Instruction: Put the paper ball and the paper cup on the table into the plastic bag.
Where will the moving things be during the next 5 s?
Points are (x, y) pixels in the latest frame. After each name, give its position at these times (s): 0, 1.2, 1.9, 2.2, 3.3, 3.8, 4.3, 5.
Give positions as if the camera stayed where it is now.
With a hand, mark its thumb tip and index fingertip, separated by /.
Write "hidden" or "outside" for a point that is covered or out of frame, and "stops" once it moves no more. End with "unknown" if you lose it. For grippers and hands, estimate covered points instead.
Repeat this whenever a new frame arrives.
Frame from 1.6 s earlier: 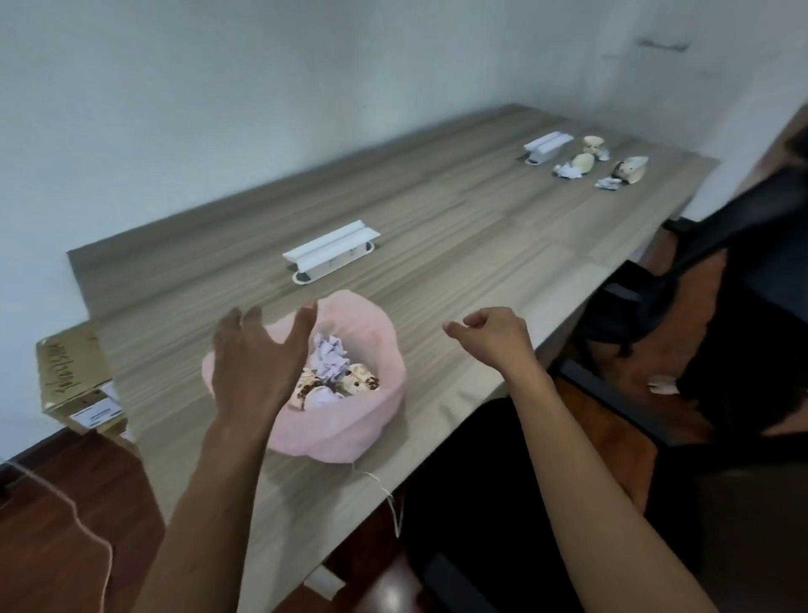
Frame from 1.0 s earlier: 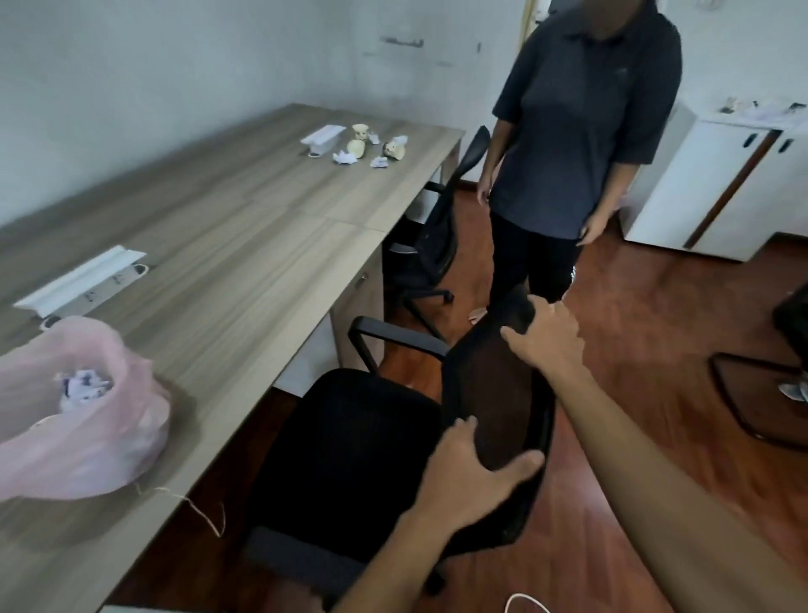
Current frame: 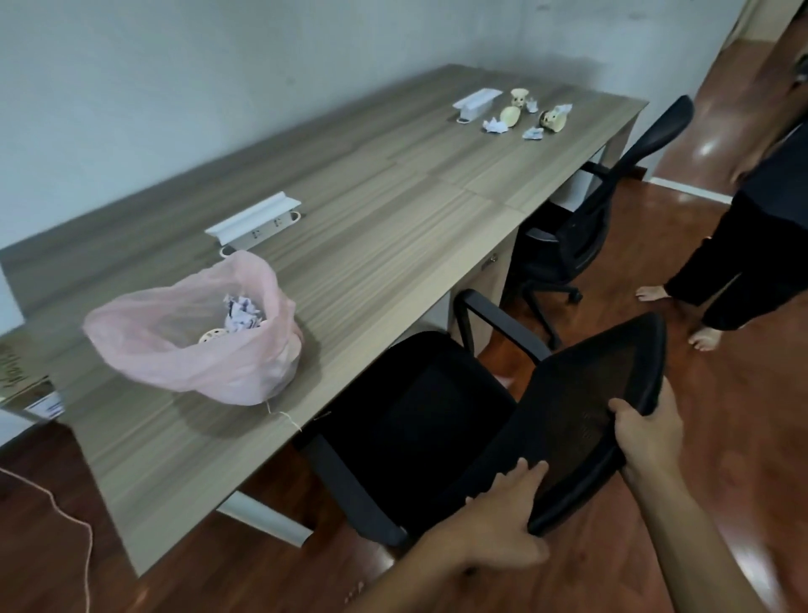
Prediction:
pink plastic bag: (215, 335) (215, 335) (215, 335) (215, 335) (298, 236) (448, 168) (550, 120) (565, 114)
black mesh office chair: (505, 436) (435, 413) (396, 347) (368, 360) (408, 288) hidden hidden hidden
left hand: (536, 544)/(544, 461) (427, 512)/(436, 431) (321, 432)/(353, 371) (314, 389)/(322, 335) (217, 198)/(224, 204) (420, 116)/(413, 126) (530, 66)/(530, 85) (546, 81)/(556, 81)
right hand: (616, 401)/(642, 368) (494, 367)/(523, 330) (423, 326)/(460, 304) (372, 288)/(407, 263) (356, 169)/(353, 167) (522, 128)/(520, 122) (614, 79)/(604, 79) (600, 76)/(594, 75)

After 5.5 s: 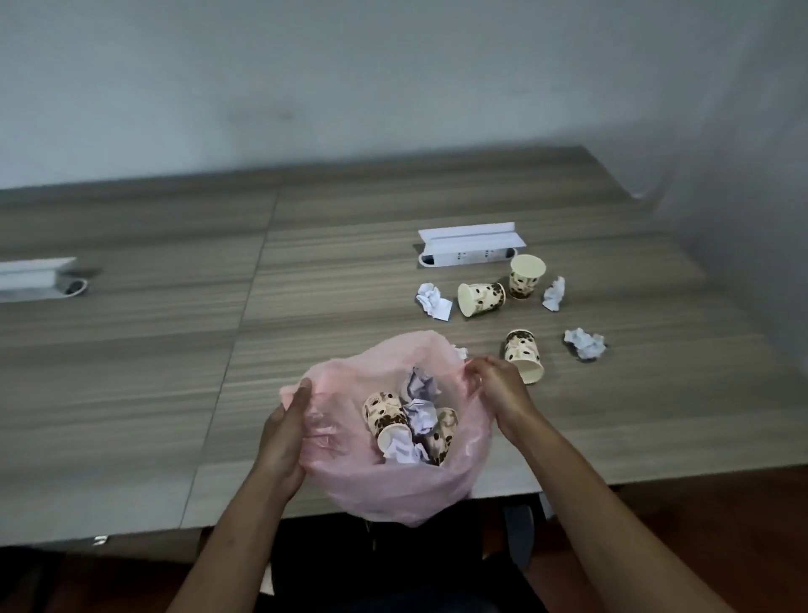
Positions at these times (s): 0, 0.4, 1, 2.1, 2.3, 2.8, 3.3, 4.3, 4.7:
pink plastic bag: (394, 427) (375, 399) (385, 390) (431, 362) (420, 373) (412, 377) (422, 357) (404, 375) (407, 358)
patterned paper cup: (523, 355) (523, 355) (523, 355) (520, 344) (521, 334) (408, 357) (425, 364) stops
patterned paper cup: (481, 298) (481, 298) (481, 298) (481, 298) (481, 298) (481, 298) (473, 298) (408, 322) (415, 345)
crumpled paper ball: (460, 353) (461, 344) (463, 330) (436, 362) (437, 366) hidden hidden hidden hidden
left hand: (315, 382)/(329, 399) (288, 358)/(304, 365) (298, 347)/(312, 354) (359, 303)/(370, 316) (344, 320)/(350, 335) (334, 319)/(342, 330) (352, 299)/(361, 308) (330, 317)/(339, 328) (333, 302)/(342, 312)
right hand: (470, 370)/(460, 371) (457, 322)/(445, 328) (457, 337)/(457, 323) (509, 352)/(536, 348) (510, 331)/(534, 326) (404, 357)/(403, 316) (462, 299)/(464, 276) (406, 344)/(404, 294) (419, 275)/(421, 265)

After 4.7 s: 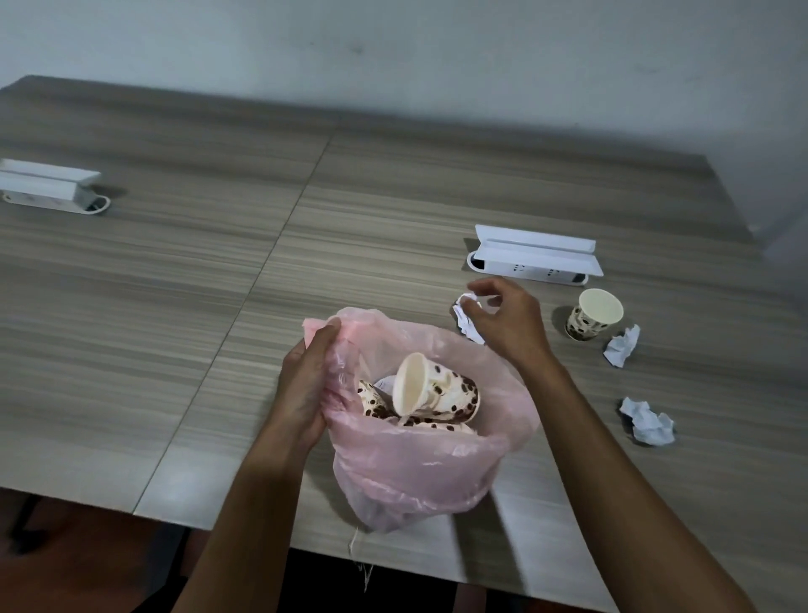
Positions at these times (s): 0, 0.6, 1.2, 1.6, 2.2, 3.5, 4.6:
pink plastic bag: (419, 420) (408, 385) (397, 408) (402, 417) (513, 419) (523, 426) (551, 408)
patterned paper cup: (436, 427) (423, 389) (425, 398) (422, 404) (549, 432) (580, 432) (588, 410)
patterned paper cup: (436, 391) (442, 357) (437, 364) (433, 368) (548, 376) (577, 389) (584, 379)
crumpled paper ball: (468, 316) (468, 313) (411, 334) (365, 396) (484, 424) hidden hidden
crumpled paper ball: (648, 422) (648, 422) (648, 422) (648, 422) hidden (660, 333) (523, 359)
left hand: (343, 322)/(353, 332) (344, 298)/(360, 308) (334, 314)/(344, 323) (333, 329)/(345, 333) (439, 338)/(444, 345) (452, 337)/(453, 349) (484, 310)/(485, 319)
right hand: (463, 301)/(470, 287) (461, 320)/(466, 311) (398, 360)/(393, 330) (500, 388)/(503, 383) (626, 404)/(623, 398) (638, 342)/(666, 310) (613, 348)/(614, 344)

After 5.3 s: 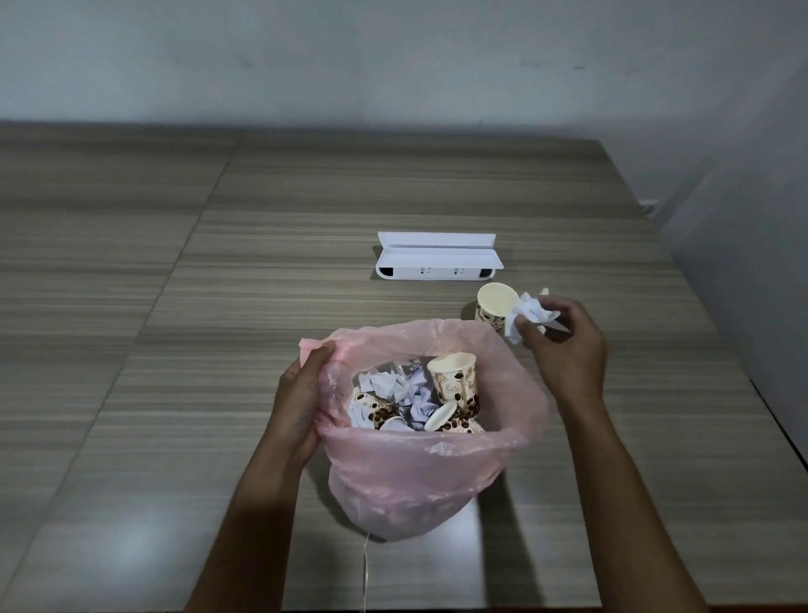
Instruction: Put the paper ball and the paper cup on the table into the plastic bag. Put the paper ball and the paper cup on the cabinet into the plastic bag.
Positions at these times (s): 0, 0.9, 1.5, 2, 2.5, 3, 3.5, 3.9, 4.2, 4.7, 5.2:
pink plastic bag: (423, 427) (415, 424) (411, 414) (399, 434) (397, 431) (438, 419) (624, 521) outside outside hidden hidden
patterned paper cup: (454, 382) (448, 379) (445, 371) (437, 369) (430, 368) (488, 350) (701, 487) outside hidden hidden hidden
patterned paper cup: (495, 306) (497, 304) (494, 282) (414, 363) (415, 396) (401, 377) (531, 416) outside outside hidden hidden
crumpled paper ball: (532, 315) (399, 387) (401, 374) hidden hidden hidden hidden hidden hidden hidden hidden
left hand: (335, 346)/(345, 356) (333, 343)/(346, 354) (328, 333)/(341, 353) (314, 347)/(319, 360) (309, 362)/(318, 369) (290, 350)/(300, 353) (479, 351)/(492, 353) outside outside unknown
right hand: (519, 322)/(538, 301) (477, 306)/(509, 286) (478, 280)/(511, 262) (392, 398)/(411, 315) (494, 374)/(499, 364) (603, 335)/(593, 342) outside outside unknown

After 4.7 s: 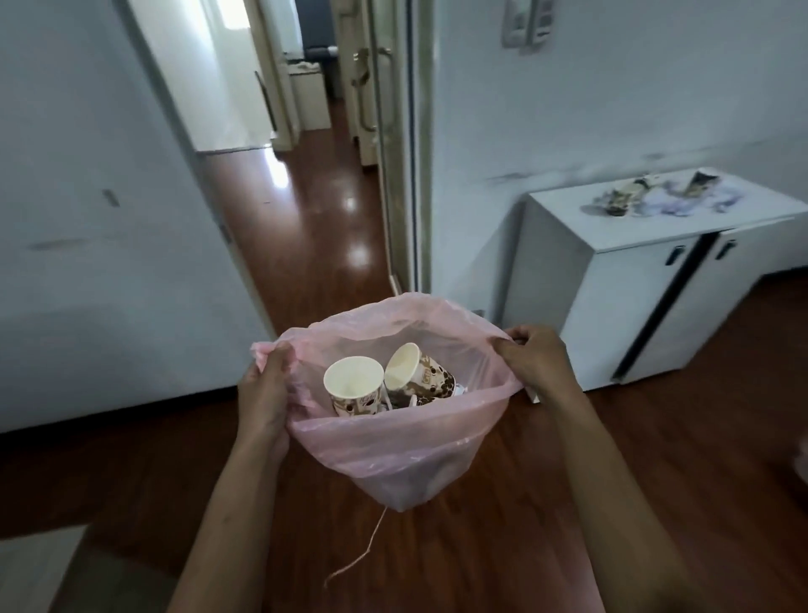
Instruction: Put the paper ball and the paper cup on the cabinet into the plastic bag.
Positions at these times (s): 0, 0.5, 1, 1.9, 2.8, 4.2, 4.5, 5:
pink plastic bag: (398, 402) (564, 262) (618, 186) (605, 194) (620, 200) stops
patterned paper cup: (418, 372) (585, 248) (639, 174) (618, 184) (625, 183) (625, 185) (625, 184) hidden
patterned paper cup: (356, 386) (540, 245) (603, 172) (587, 187) (590, 189) (588, 187) stops
patterned paper cup: (617, 202) (617, 202) (617, 202) (617, 202) (629, 190) (595, 213) stops
crumpled paper ball: hidden (654, 205) (654, 205) (654, 205) hidden (642, 205) (657, 142) (605, 168)
left hand: (300, 342)/(307, 343) (503, 205)/(505, 208) (574, 129)/(575, 134) (565, 161)/(554, 175) (567, 160)/(563, 168) (566, 158)/(561, 165) (568, 154)/(559, 164) (571, 152)/(563, 162)
right hand: (499, 333)/(499, 334) (658, 246)/(653, 251) (707, 166)/(700, 173) (656, 171)/(655, 174) (638, 175)/(646, 176) (651, 208)/(645, 208) (676, 133)/(678, 128) (614, 163)/(616, 157)

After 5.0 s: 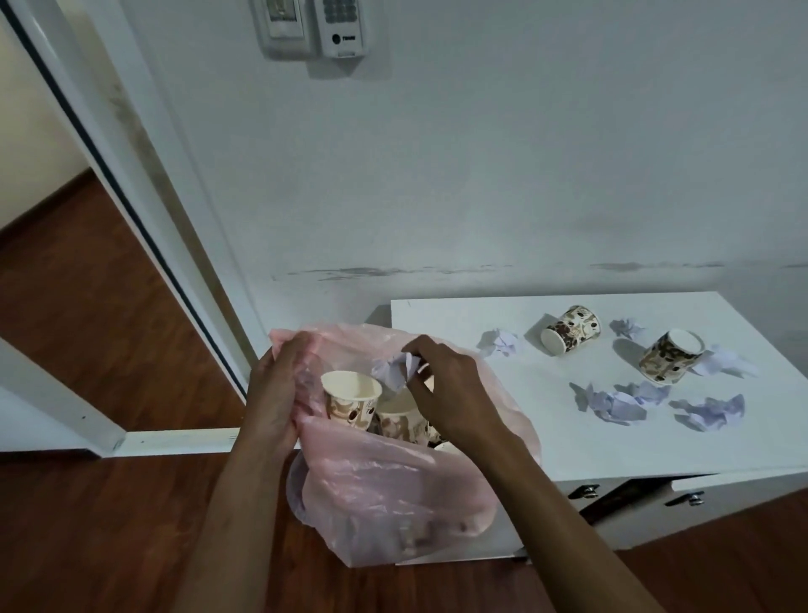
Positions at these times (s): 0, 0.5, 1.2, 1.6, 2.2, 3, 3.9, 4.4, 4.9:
pink plastic bag: (398, 449) (395, 448) (412, 437) (414, 434) (404, 436) (417, 435) (504, 395) (514, 389) (509, 387)
patterned paper cup: (452, 460) (450, 457) (454, 463) (452, 462) (453, 462) hidden (572, 396) (577, 391) hidden
patterned paper cup: hidden hidden (450, 409) (449, 408) (452, 408) (455, 408) (560, 356) (566, 354) hidden
patterned paper cup: (351, 397) (350, 400) (367, 387) (366, 385) (369, 382) (374, 377) (453, 366) (459, 360) (461, 353)
patterned paper cup: (401, 421) (399, 422) (415, 420) (413, 420) (412, 418) (418, 420) (521, 377) (524, 373) (522, 362)
crumpled paper ball: (396, 370) (392, 379) (416, 374) (413, 372) (407, 369) hidden hidden hidden hidden
crumpled paper ball: (502, 343) (502, 343) (502, 343) (491, 341) (481, 323) (463, 363) (612, 314) (619, 309) (617, 295)
crumpled paper ball: (614, 404) (614, 404) (614, 404) (614, 404) (614, 404) (614, 404) (614, 404) (622, 353) (512, 382)
left hand: (313, 330)/(315, 337) (310, 330)/(314, 337) (334, 317)/(335, 326) (333, 313)/(333, 326) (335, 311)/(338, 317) (347, 304)/(347, 314) (430, 325)/(432, 339) (425, 307)/(426, 323) (426, 300)/(428, 314)
right hand: (411, 371)/(408, 364) (421, 387)/(400, 381) (474, 353)/(477, 326) (497, 363)/(487, 348) (442, 396)/(448, 375) (524, 411)/(528, 417) (626, 322)/(616, 328) (616, 351)/(625, 338) (532, 384)/(530, 338)

